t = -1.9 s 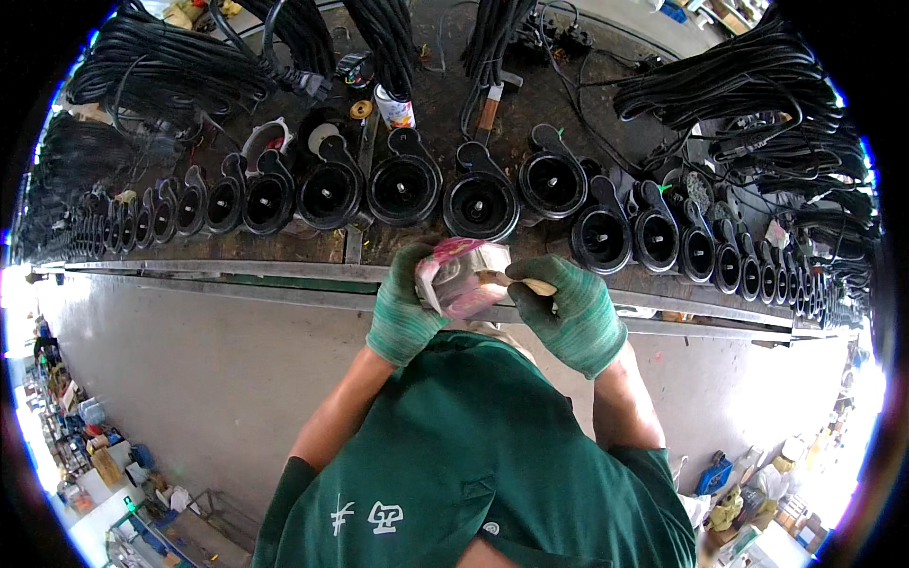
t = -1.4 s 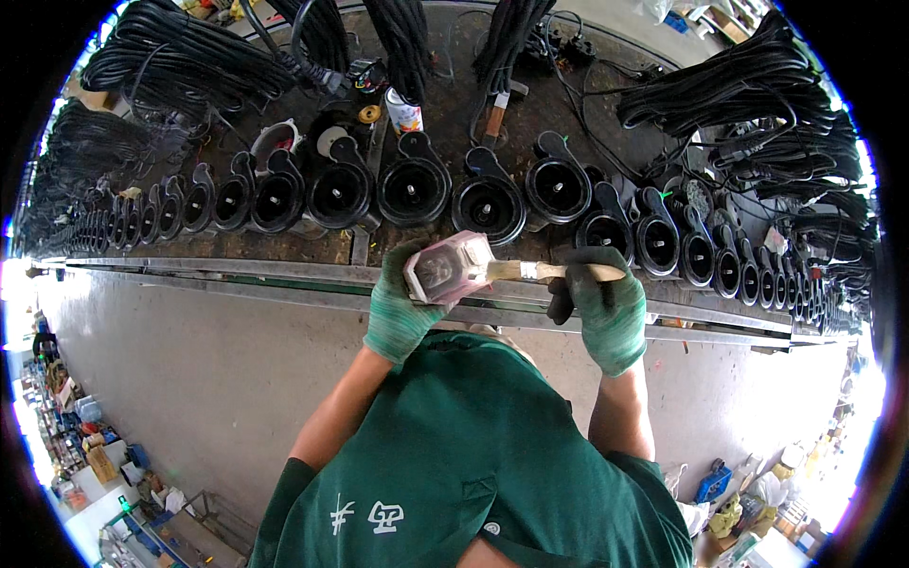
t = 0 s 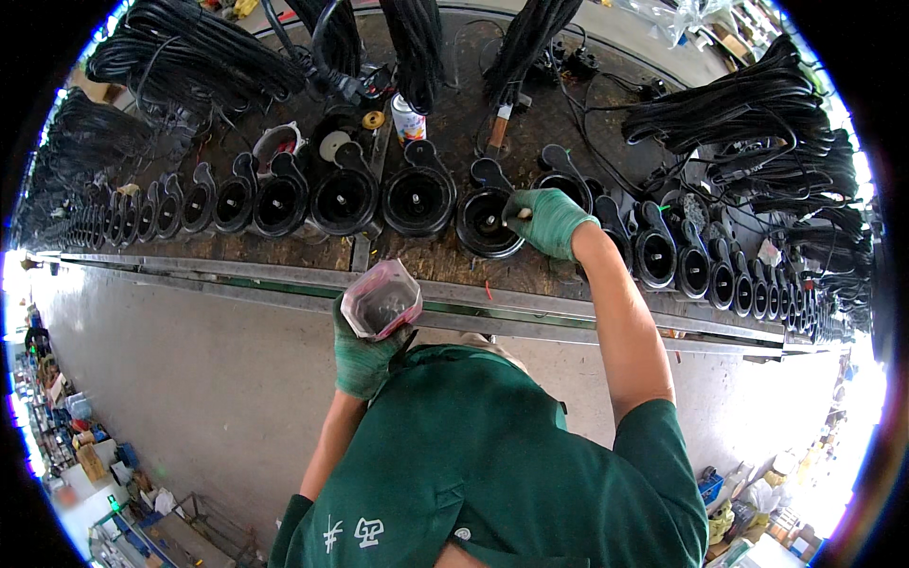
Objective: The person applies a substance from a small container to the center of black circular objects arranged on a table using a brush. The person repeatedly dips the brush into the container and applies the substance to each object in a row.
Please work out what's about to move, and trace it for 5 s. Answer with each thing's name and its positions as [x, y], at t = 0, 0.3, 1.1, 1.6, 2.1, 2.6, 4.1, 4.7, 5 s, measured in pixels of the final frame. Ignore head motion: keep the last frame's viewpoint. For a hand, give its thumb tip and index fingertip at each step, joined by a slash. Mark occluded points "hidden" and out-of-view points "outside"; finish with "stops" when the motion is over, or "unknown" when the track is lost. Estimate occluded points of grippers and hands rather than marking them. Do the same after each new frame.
small pink plastic container: [381, 300] [379, 304] [375, 316] [391, 312] [456, 291] [481, 291] [546, 279] [523, 286] [522, 278]
wooden-handled brush: [514, 216] [598, 191] [561, 200] [574, 193] [670, 222] [689, 252] [620, 288] [611, 299] [621, 293]
left hand: [412, 329]/[367, 288] [408, 331]/[368, 284] [409, 338]/[370, 294] [420, 339]/[384, 289] [473, 328]/[448, 269] [510, 321]/[487, 260] [544, 300]/[526, 247] [526, 311]/[501, 255] [524, 314]/[497, 259]
right hand: [512, 226]/[510, 214] [604, 200]/[600, 190] [556, 196]/[557, 193] [581, 202]/[569, 197] [644, 269]/[627, 253] [638, 281]/[617, 266] [628, 298]/[625, 282] [626, 306]/[620, 292] [654, 297]/[640, 290]

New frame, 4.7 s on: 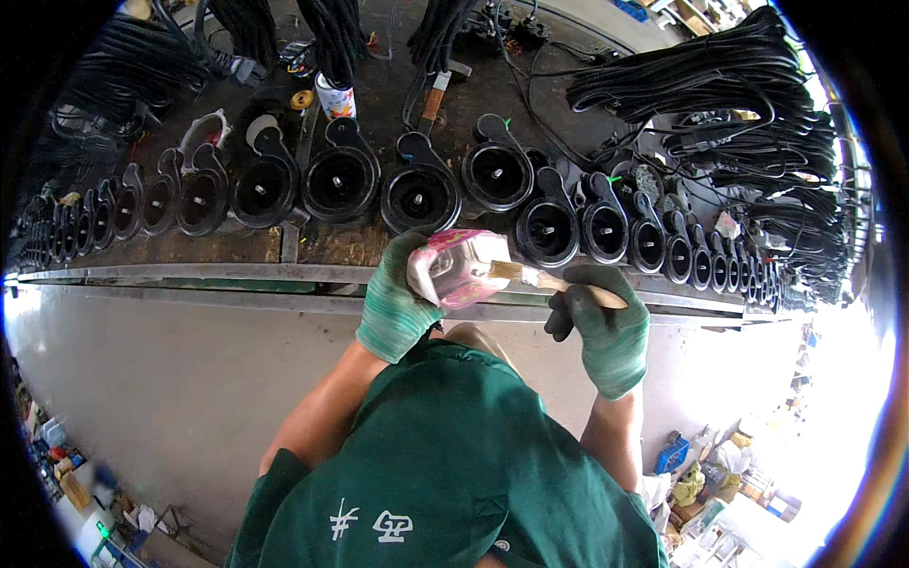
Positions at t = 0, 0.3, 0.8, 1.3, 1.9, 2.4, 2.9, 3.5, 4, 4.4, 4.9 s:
small pink plastic container: [457, 270] [456, 261] [425, 273] [418, 301] [429, 295] [440, 306] [446, 302] [528, 289] [608, 287] [602, 281] [589, 258]
wooden-handled brush: [555, 283] [567, 274] [579, 239] [549, 228] [650, 236] [606, 221] [602, 217] [676, 254] [668, 300] [678, 297] [667, 277]
left hand: [463, 297]/[431, 238] [460, 300]/[427, 242] [450, 308]/[405, 262] [450, 327]/[402, 286] [461, 319]/[418, 274] [467, 327]/[434, 279] [475, 328]/[435, 280] [536, 318]/[516, 269] [603, 305]/[598, 261] [600, 302]/[593, 255] [591, 292]/[571, 243]
right hand: [573, 290]/[566, 275] [605, 278]/[589, 270] [587, 240]/[586, 236] [545, 235]/[542, 227] [657, 243]/[654, 235] [600, 218]/[596, 212] [600, 226]/[595, 215] [684, 270]/[681, 250] [668, 310]/[668, 293] [689, 306]/[684, 289] [689, 284]/[678, 275]

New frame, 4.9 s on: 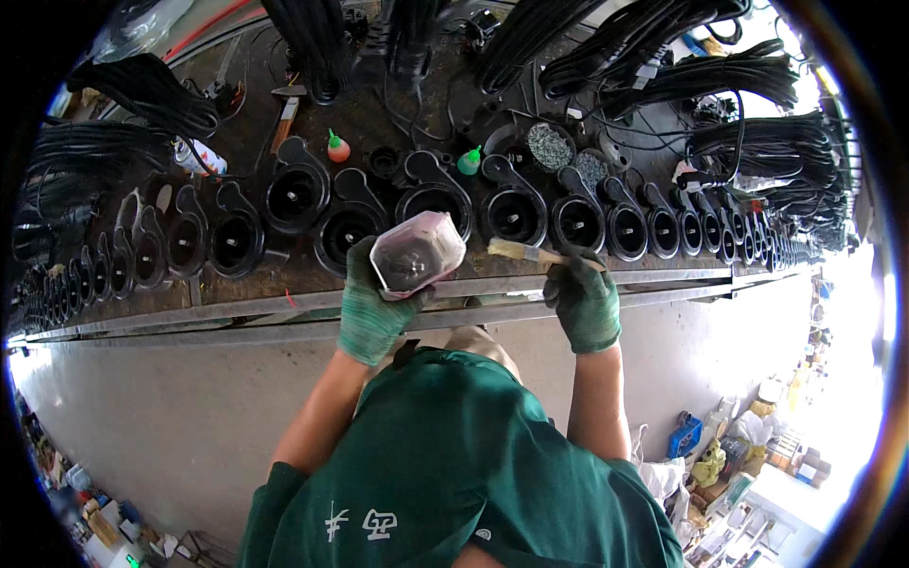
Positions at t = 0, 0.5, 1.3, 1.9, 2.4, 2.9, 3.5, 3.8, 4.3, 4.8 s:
small pink plastic container: [418, 254] [423, 283] [396, 306] [405, 314] [448, 309] [450, 317] [467, 305] [461, 300] [446, 273] [446, 274]
wooden-handled brush: [544, 256] [535, 207] [511, 198] [526, 207] [614, 230] [598, 223] [630, 228] [628, 243] [484, 280] [464, 280]
left hand: [430, 294]/[387, 243] [436, 310]/[383, 274] [418, 327]/[360, 297] [417, 333]/[367, 302] [444, 329]/[400, 289] [448, 337]/[397, 297] [452, 329]/[417, 285] [458, 323]/[422, 287] [438, 294]/[421, 260] [455, 324]/[442, 309]
right hand: [579, 259]/[565, 249] [532, 210]/[530, 204] [496, 200]/[495, 196] [526, 215]/[515, 206] [617, 231]/[612, 223] [589, 222]/[588, 221] [647, 226]/[634, 223] [644, 245]/[631, 240] [489, 294]/[484, 277] [552, 186]/[559, 163]

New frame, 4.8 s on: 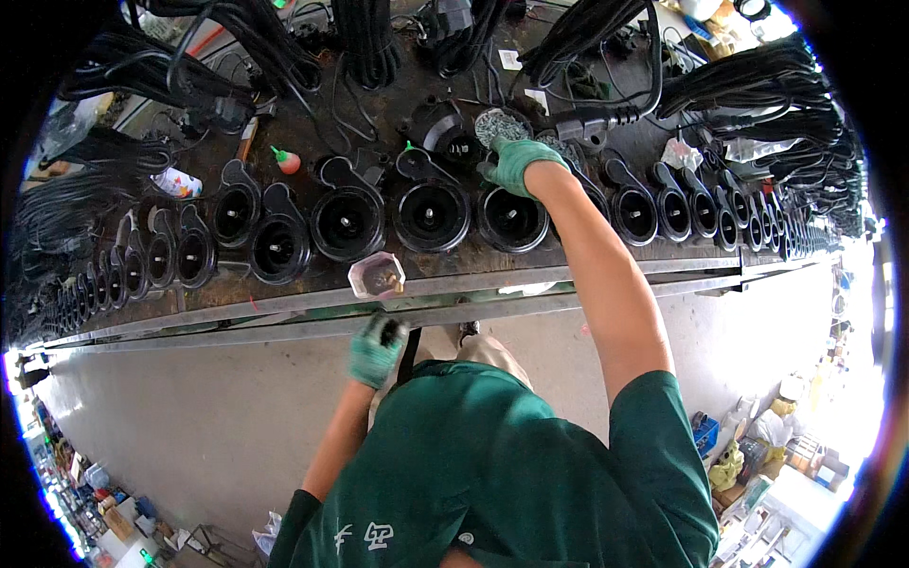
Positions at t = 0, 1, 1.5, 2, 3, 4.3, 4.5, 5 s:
small pink plastic container: [376, 277] [376, 277] [376, 277] [376, 277] [376, 277] [387, 288] [385, 299] [431, 295]
wooden-handled brush: [389, 280] [389, 280] [389, 280] [389, 280] [389, 280] [424, 280] [439, 293] [534, 287]
black circular pump housing: [513, 217] [524, 306] [503, 290] [508, 254] [507, 238] [506, 230] stops
left hand: [404, 327]/[392, 311] [519, 334]/[531, 296] [463, 252]/[505, 265] [497, 285]/[513, 273] [507, 277]/[499, 241] [409, 311]/[381, 276] [408, 322]/[370, 281] [441, 321]/[400, 270]
right hand: [486, 173]/[500, 147] [512, 373]/[517, 364] [513, 288]/[522, 258] [502, 206]/[500, 186] [480, 193]/[476, 172] [427, 282]/[426, 272] [458, 297]/[446, 284] [546, 302]/[534, 286]

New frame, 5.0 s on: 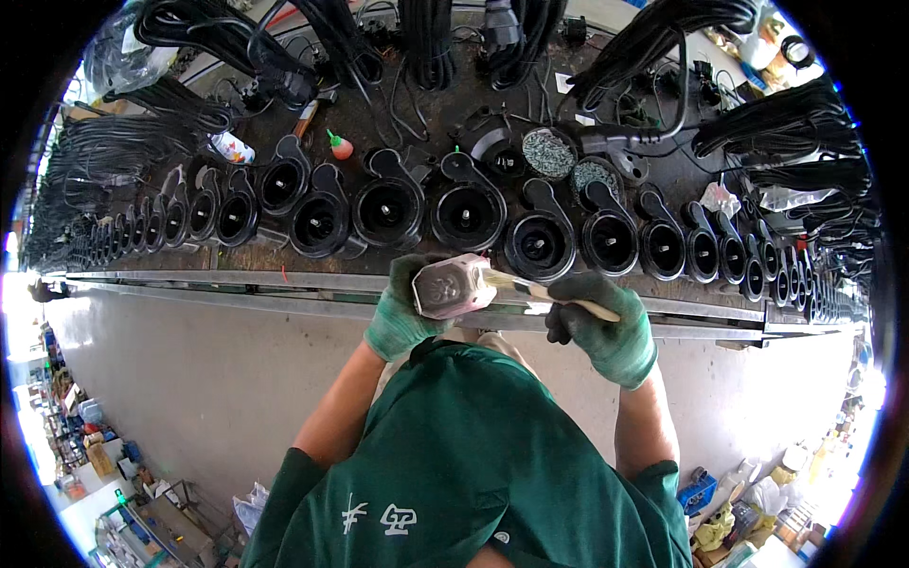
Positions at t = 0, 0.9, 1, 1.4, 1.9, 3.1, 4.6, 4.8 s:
small pink plastic container: [453, 287] [508, 287] [500, 283] [451, 281] [404, 305] [491, 326] [557, 345] [563, 349]
wooden-handled brush: [550, 294] [612, 292] [611, 287] [578, 249] [547, 235] [617, 226] [670, 237] [668, 238]
left hand: [460, 319]/[430, 263] [508, 321]/[480, 261] [500, 318]/[472, 256] [462, 319]/[426, 263] [433, 340]/[390, 289] [491, 346]/[454, 297] [538, 360]/[495, 308] [543, 363]/[501, 312]
right hand: [561, 313]/[552, 295] [624, 300]/[611, 285] [630, 292]/[616, 278] [583, 247]/[576, 246] [540, 240]/[543, 237] [606, 228]/[604, 222] [661, 236]/[658, 233] [659, 238]/[654, 233]

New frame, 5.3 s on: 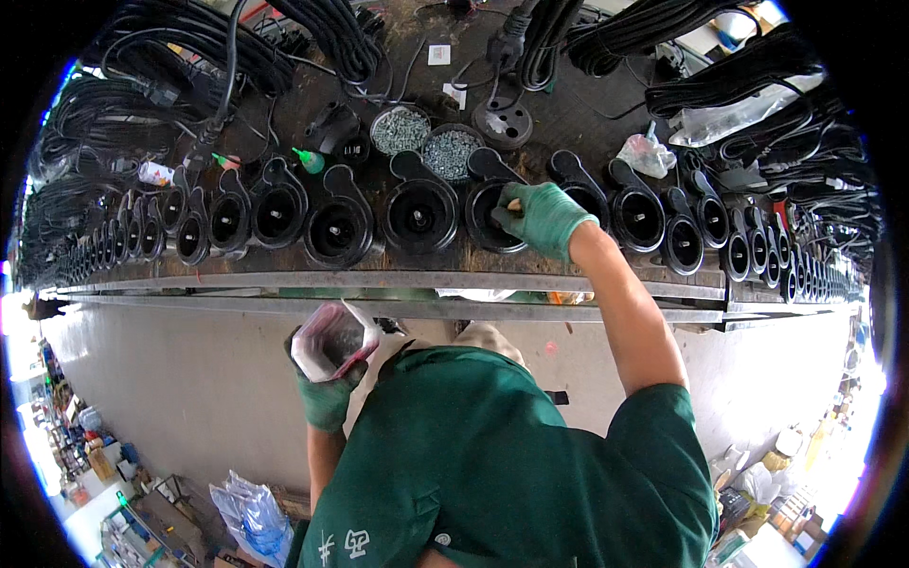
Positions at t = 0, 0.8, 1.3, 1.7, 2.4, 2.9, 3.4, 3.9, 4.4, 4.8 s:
small pink plastic container: [334, 341] [408, 306] [483, 296] [537, 304] [533, 268] [488, 264] [450, 296] [456, 298] [484, 300] [507, 310]
wooden-handled brush: [513, 206] [593, 264] [533, 310] [590, 310] [639, 271] [607, 214] [578, 207] [681, 217] [642, 200] [638, 216]
left hand: [370, 350]/[332, 309] [417, 342]/[385, 275] [488, 322]/[463, 259] [542, 334]/[519, 268] [547, 307]/[508, 251] [513, 298]/[472, 245] [485, 331]/[435, 280] [492, 329]/[446, 276] [514, 330]/[477, 274] [536, 332]/[493, 285]
right hand: [502, 218]/[506, 209] [602, 274]/[601, 248] [534, 323]/[533, 299] [590, 320]/[588, 298] [659, 269]/[649, 263] [608, 213]/[611, 215] [572, 210]/[570, 203] [686, 221]/[681, 202] [631, 204]/[627, 197] [637, 224]/[633, 214]

